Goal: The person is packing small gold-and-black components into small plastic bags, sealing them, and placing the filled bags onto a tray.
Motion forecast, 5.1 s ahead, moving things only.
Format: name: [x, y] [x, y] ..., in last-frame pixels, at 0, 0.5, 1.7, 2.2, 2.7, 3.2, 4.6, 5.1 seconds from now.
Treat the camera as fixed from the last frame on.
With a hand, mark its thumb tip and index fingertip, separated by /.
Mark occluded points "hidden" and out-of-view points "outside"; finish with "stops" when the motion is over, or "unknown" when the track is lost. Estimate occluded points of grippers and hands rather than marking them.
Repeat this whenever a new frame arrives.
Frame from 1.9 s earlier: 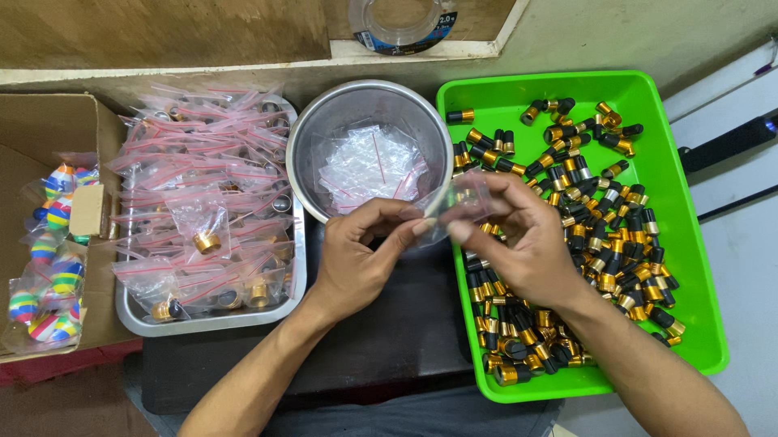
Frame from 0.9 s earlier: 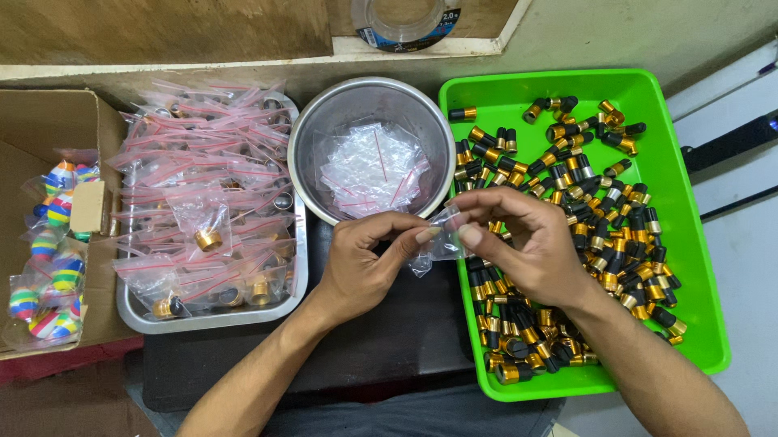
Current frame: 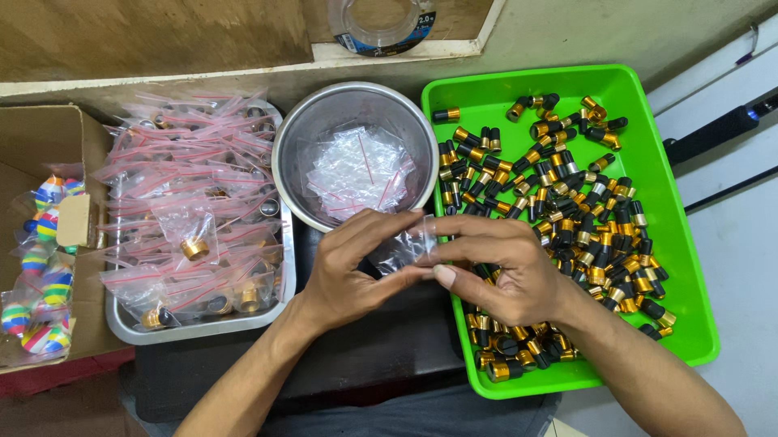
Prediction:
small clear zip bag: [405, 246] [405, 255] [385, 244] [378, 247] [387, 256] [386, 253] [402, 240] [391, 250]
gold-and-black cap: hidden hidden hidden [514, 113] [409, 222] [381, 269] hidden [380, 266]
left hand: [432, 272]/[423, 212] [428, 265]/[426, 228] [378, 245]/[408, 209] [364, 229]/[413, 210] [379, 237]/[424, 235] [379, 230]/[425, 240] [399, 234]/[414, 226] [374, 224]/[387, 221]
right hand: [435, 266]/[417, 259] [427, 294]/[401, 245] [594, 114]/[592, 108] [517, 122]/[522, 93] [413, 235]/[413, 207] [407, 256]/[402, 232] [414, 234]/[403, 230] [419, 233]/[421, 238]

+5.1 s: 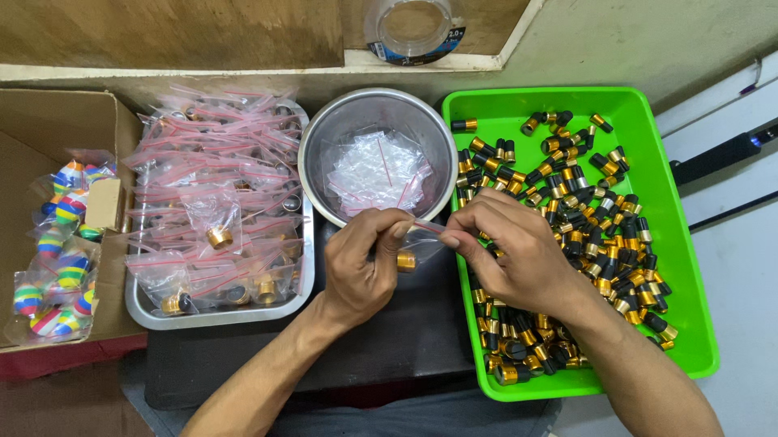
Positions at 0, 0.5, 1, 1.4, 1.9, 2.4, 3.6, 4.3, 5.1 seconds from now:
small clear zip bag: [417, 245] [409, 243] [276, 248] [254, 223] hidden hidden hidden [255, 224] [255, 224]
gold-and-black cap: [406, 260] [404, 244] [278, 260] [256, 239] hidden hidden hidden [259, 239] [259, 239]
small clear zip bag: hidden hidden hidden hidden hidden hidden [425, 146] [461, 196] [459, 220]
left hand: [403, 219]/[415, 218] [434, 245]/[429, 221] [263, 231]/[274, 225] [231, 200]/[228, 178] [278, 263]/[273, 202] [310, 252]/[285, 178] [421, 150]/[421, 148] [457, 189]/[450, 159] [440, 218]/[445, 234]
right hand: [445, 230]/[445, 235] [442, 229]/[436, 225] [438, 239]/[428, 222] [433, 241]/[421, 227] [443, 246]/[437, 228] [476, 221]/[468, 199] [503, 210]/[474, 184] [461, 208]/[462, 198] [489, 184]/[477, 209]

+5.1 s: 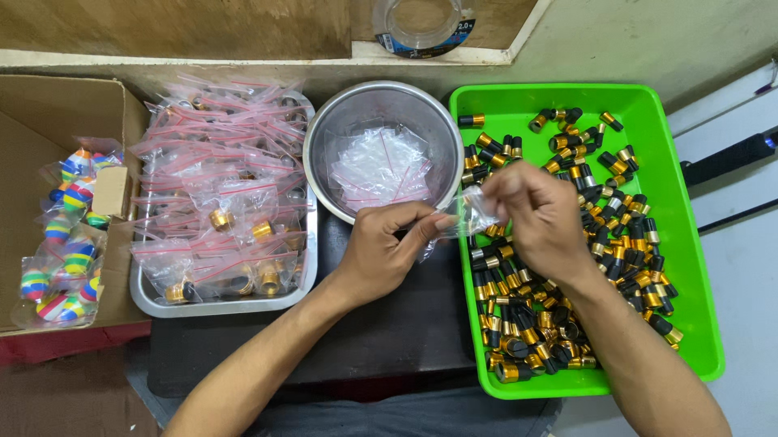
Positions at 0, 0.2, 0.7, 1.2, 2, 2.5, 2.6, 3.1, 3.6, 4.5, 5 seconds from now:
small clear zip bag: [464, 215] [451, 212] [434, 239] [440, 238] [449, 250] [454, 257] [453, 255] [457, 259] [456, 260] [452, 251] [421, 225]
gold-and-black cap: hidden hidden hidden hidden hidden hidden hidden hidden hidden [577, 257] [478, 206]
left hand: [445, 212]/[449, 229] [438, 212]/[444, 220] [464, 261]/[444, 201] [453, 247]/[449, 213] [469, 266]/[452, 223] [474, 272]/[459, 229] [473, 270]/[458, 228] [475, 275]/[459, 230] [474, 277]/[459, 232] [468, 269]/[451, 223] [444, 231]/[423, 197]
right hand: [496, 179]/[483, 205] [489, 194]/[476, 185] [481, 238]/[425, 238] [459, 254]/[442, 248] [572, 346]/[573, 322] [590, 330]/[595, 314] [597, 327]/[601, 313] [629, 314]/[631, 285] [555, 326]/[555, 303] [570, 268]/[572, 243] [474, 222]/[485, 190]

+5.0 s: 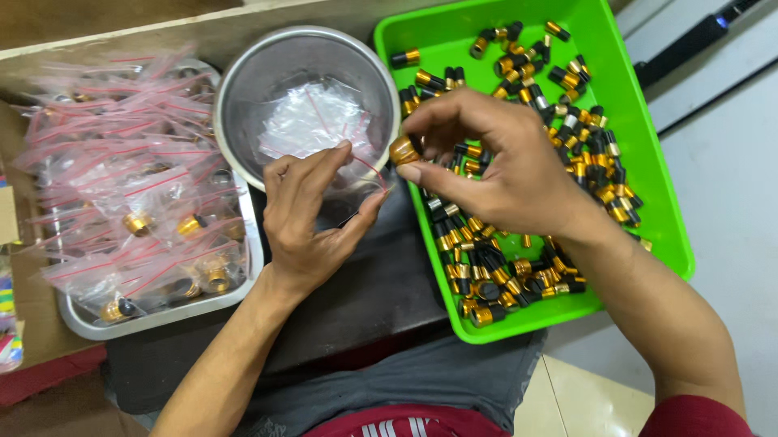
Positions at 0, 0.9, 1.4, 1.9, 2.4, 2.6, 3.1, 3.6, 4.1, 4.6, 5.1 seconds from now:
small clear zip bag: [353, 185] [351, 190] [358, 199] [372, 189] [373, 191] [373, 194] [374, 202] [359, 201] [361, 198] [313, 204] [62, 104]
gold-and-black cap: [404, 151] [341, 196] [338, 213] [351, 207] [365, 201] [366, 203] [366, 210] [339, 219] [345, 213] [297, 235] [80, 137]
left hand: [382, 186]/[344, 153] [377, 195]/[350, 154] [396, 213]/[365, 159] [384, 199]/[379, 163] [369, 187]/[369, 176] [366, 186]/[370, 182] [374, 198]/[379, 188] [342, 185]/[355, 183] [347, 189]/[352, 181] [306, 183]/[316, 169] [39, 66]/[39, 79]
right hand: [404, 170]/[408, 131] [370, 204]/[363, 182] [377, 202]/[367, 203] [400, 178]/[395, 170] [404, 182]/[408, 161] [403, 186]/[407, 165] [389, 194]/[390, 190] [396, 187]/[411, 192] [400, 178]/[408, 180] [413, 180]/[411, 177] [397, 194]/[397, 193]

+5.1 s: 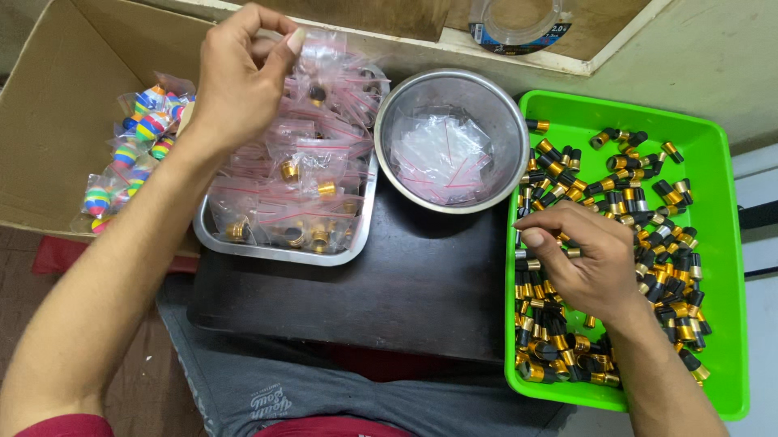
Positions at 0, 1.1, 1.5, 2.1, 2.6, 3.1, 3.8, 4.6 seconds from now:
small clear zip bag: [319, 67] [319, 103] [319, 114] stops
gold-and-black cap: [317, 93] [318, 114] [318, 120] stops
small clear zip bag: hidden hidden hidden hidden [540, 192] [510, 215] [518, 230] [492, 238]
left hand: [303, 35]/[297, 43] [371, 126]/[358, 110] [429, 148]/[442, 147] [443, 138]/[452, 135] [517, 195]/[530, 187] [505, 216]/[511, 205] [495, 219]/[502, 227] [513, 257]/[510, 211]
right hand: [526, 230]/[519, 230] [513, 236]/[512, 234] [526, 225]/[525, 224] [530, 218]/[526, 219] [551, 195]/[556, 177] [527, 213]/[530, 193] [597, 208]/[539, 204] [508, 242]/[492, 252]

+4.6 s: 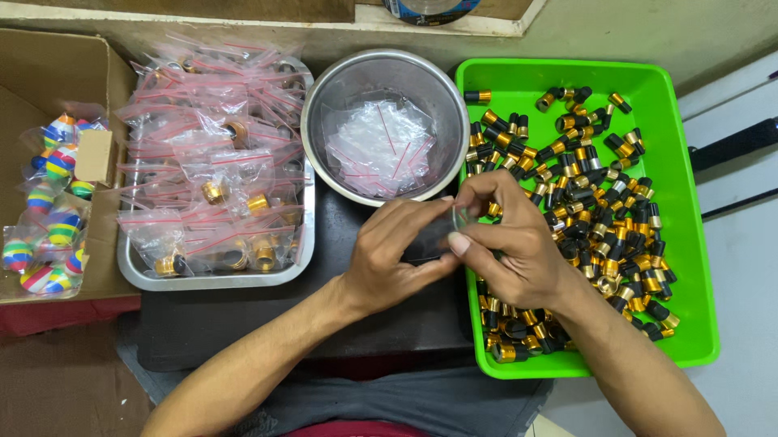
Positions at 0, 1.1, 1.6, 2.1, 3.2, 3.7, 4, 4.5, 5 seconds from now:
small clear zip bag: [440, 233] [450, 236] [457, 240] [444, 247] [431, 213] [427, 210] [425, 213] [433, 214] [434, 210]
gold-and-black cap: hidden hidden hidden [543, 261] [432, 227] [421, 222] [423, 224] [426, 228] [429, 222]
left hand: [465, 249]/[453, 202] [465, 254]/[450, 206] [470, 260]/[461, 214] [455, 251]/[466, 220] [420, 213]/[456, 213] [449, 232]/[456, 206] [434, 211]/[436, 197] [424, 204]/[429, 199] [422, 198]/[424, 190]
right hand: [455, 235]/[443, 247] [541, 331]/[546, 312] [563, 319]/[549, 295] [536, 275]/[531, 248] [449, 213]/[442, 203] [462, 199]/[463, 198] [449, 212]/[446, 208] [458, 203]/[456, 184] [460, 194]/[455, 194]

